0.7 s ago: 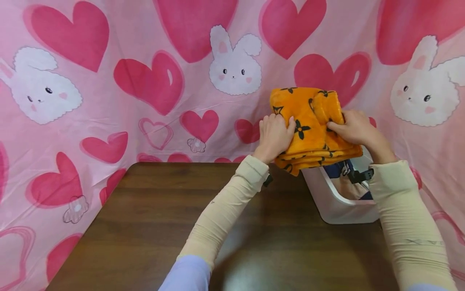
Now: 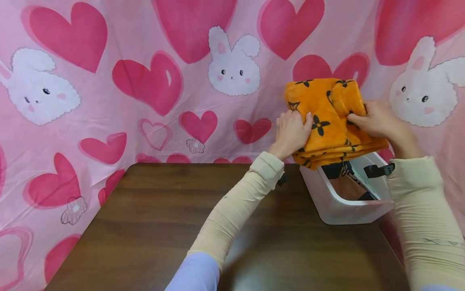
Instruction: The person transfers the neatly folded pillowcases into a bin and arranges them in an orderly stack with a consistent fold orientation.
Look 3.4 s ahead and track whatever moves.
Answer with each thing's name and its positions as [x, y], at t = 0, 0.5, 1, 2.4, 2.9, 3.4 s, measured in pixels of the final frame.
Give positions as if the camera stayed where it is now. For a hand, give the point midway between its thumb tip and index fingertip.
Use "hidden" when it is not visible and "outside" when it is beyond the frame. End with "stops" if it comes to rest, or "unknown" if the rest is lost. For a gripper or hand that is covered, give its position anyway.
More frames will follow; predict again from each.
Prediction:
folded orange patterned pillowcase: [331, 124] [348, 118] [357, 122] [353, 165] [353, 168] [348, 176]
left hand: [308, 121] [324, 118] [335, 128] [337, 164] [335, 165] [314, 149]
right hand: [353, 115] [375, 109] [388, 111] unknown

